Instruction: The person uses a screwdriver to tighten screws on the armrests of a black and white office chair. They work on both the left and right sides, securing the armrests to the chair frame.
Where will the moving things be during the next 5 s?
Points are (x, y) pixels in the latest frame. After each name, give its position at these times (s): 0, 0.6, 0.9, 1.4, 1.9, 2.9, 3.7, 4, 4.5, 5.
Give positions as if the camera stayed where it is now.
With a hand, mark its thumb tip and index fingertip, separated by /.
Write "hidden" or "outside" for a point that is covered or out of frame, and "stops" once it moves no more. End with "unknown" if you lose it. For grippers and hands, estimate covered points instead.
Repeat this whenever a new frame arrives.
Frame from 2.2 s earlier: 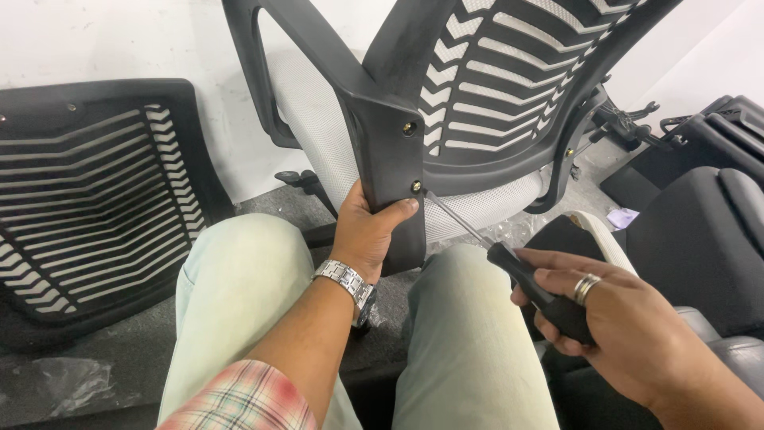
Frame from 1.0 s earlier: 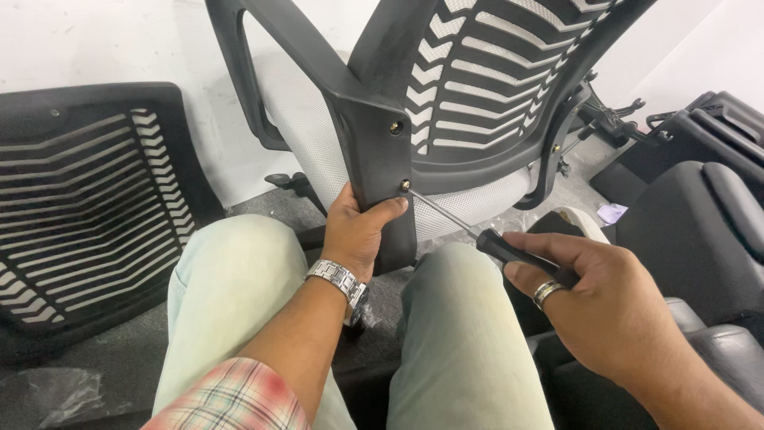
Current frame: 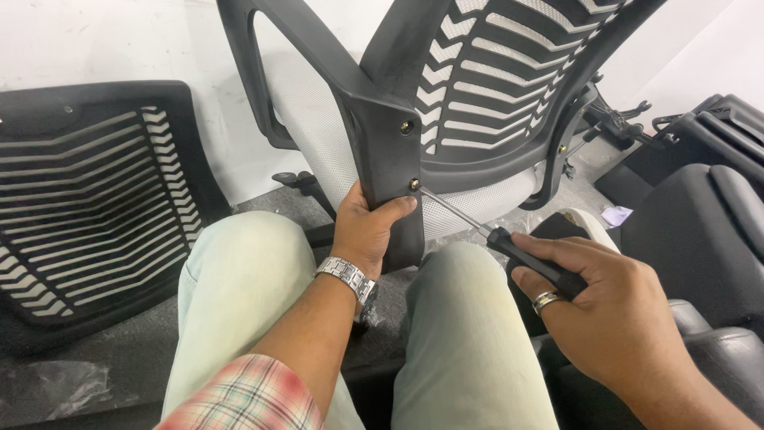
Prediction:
black-handled screwdriver: (504, 242) (504, 235) (503, 236) (509, 254) (495, 259) (500, 247) (506, 260) (506, 262) (510, 259) (498, 247)
right hand: (515, 272)/(517, 239) (522, 268)/(521, 240) (525, 258)/(526, 245) (547, 255)/(535, 280) (505, 280)/(513, 280) (514, 262)/(513, 262) (526, 252)/(516, 276) (531, 257)/(527, 281) (537, 258)/(529, 271) (511, 255)/(512, 244)

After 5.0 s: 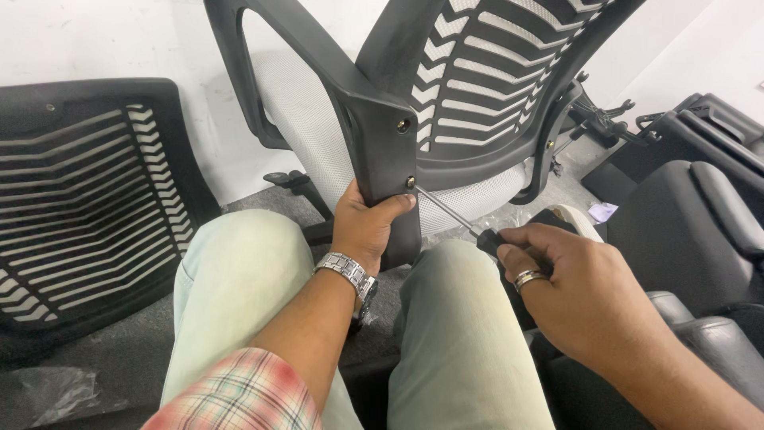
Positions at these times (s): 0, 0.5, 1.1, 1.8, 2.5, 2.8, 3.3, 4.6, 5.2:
black-handled screwdriver: (492, 244) (492, 250) (499, 263) (510, 234) (497, 213) (491, 219) (491, 216) (493, 208) (497, 220)
left hand: (411, 201)/(399, 174) (411, 202)/(397, 173) (410, 203)/(398, 177) (392, 156)/(362, 117) (383, 145)/(364, 113) stops
right hand: (505, 251)/(506, 240) (510, 248)/(499, 259) (515, 254)/(484, 267) (543, 241)/(523, 229) (525, 221)/(514, 212) (522, 227)/(508, 218) (521, 228)/(507, 220) (500, 235)/(513, 213) (526, 216)/(516, 235)

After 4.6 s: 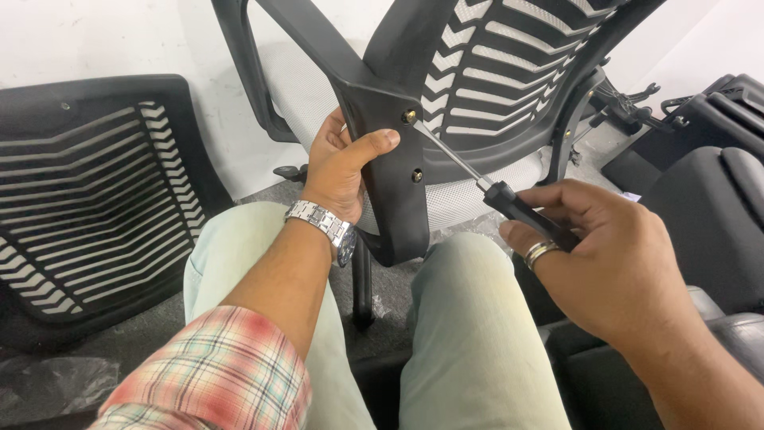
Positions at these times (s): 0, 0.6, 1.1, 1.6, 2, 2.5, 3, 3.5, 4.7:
right hand: (511, 228)/(525, 206) (539, 210)/(529, 229) (516, 222)/(517, 209) (545, 202)/(516, 229) (528, 211)/(526, 199) (539, 207)/(530, 204) (530, 211)/(519, 209) (534, 210)/(525, 212) (540, 202)/(526, 223)

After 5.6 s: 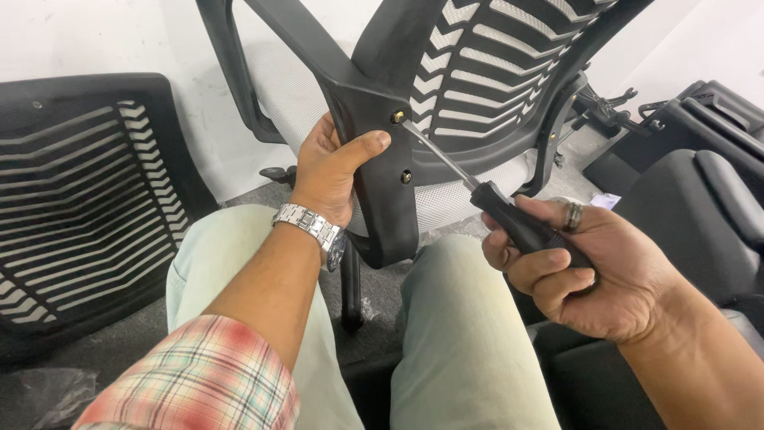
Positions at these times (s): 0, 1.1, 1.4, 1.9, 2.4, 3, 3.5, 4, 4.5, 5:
black-handled screwdriver: (499, 207) (503, 210) (497, 198) (501, 213) (495, 200) (509, 211) (491, 208) (506, 212) (494, 213) (523, 261)
left hand: (383, 139)/(364, 112) (387, 142)/(366, 114) (387, 143)/(367, 114) (391, 144)/(371, 112) (389, 146)/(369, 114) (392, 144)/(372, 112) (392, 147)/(373, 116) (388, 146)/(368, 111) (383, 140)/(367, 107) (351, 112)/(345, 87)
right hand: (535, 201)/(503, 224) (525, 215)/(520, 224) (512, 223)/(521, 204) (534, 206)/(506, 226) (512, 220)/(509, 201) (542, 203)/(524, 228) (510, 232)/(506, 205) (535, 200)/(531, 220) (527, 203)/(511, 236) (547, 241)/(529, 260)

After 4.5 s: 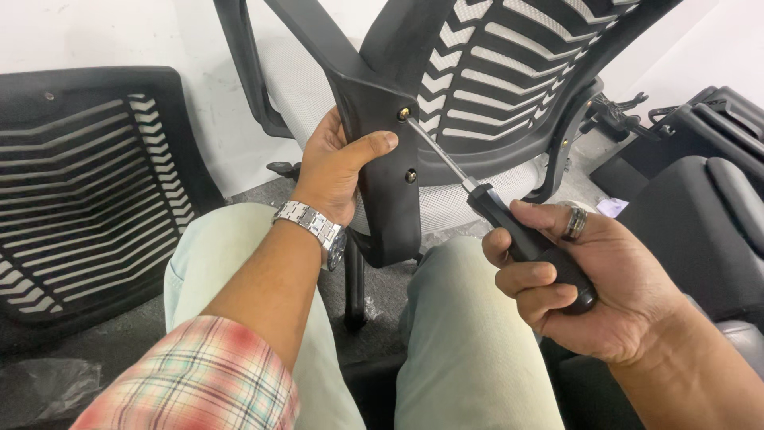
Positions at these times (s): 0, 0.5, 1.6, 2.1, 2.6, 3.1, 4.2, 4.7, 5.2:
black-handled screwdriver: (499, 214) (528, 263) (605, 272) (612, 269) (603, 263) (601, 259) (598, 252) stops
black and white office chair: (443, 100) (440, 99) (434, 106) (429, 106) (446, 115) (423, 120) (416, 124) stops
left hand: (388, 139)/(372, 105) (356, 110)/(351, 86) (284, 57)/(283, 42) (273, 43)/(267, 32) (387, 106)/(370, 79) (517, 175)/(501, 186) (483, 165)/(488, 187) (483, 165)/(494, 192) (486, 166)/(493, 192)
right hand: (533, 204)/(515, 237) (553, 243)/(534, 262) (619, 265)/(599, 268) (622, 262)/(602, 264) (618, 266)/(602, 257) (594, 283)/(600, 259) (590, 278)/(609, 247) (613, 254)/(601, 258) (598, 262)/(595, 279)

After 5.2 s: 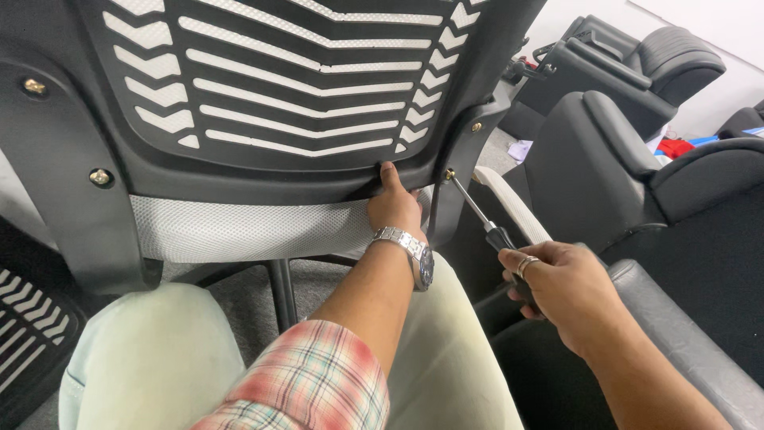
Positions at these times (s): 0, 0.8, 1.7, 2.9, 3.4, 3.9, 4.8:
black-handled screwdriver: (501, 242) (510, 246) (509, 245) (502, 247) (507, 229) (515, 236) (509, 222)
right hand: (504, 250)/(507, 266) (515, 252)/(515, 255) (516, 250)/(520, 255) (517, 240)/(506, 244) (519, 244)/(525, 246) (531, 228)/(505, 245) (525, 228)/(522, 241)

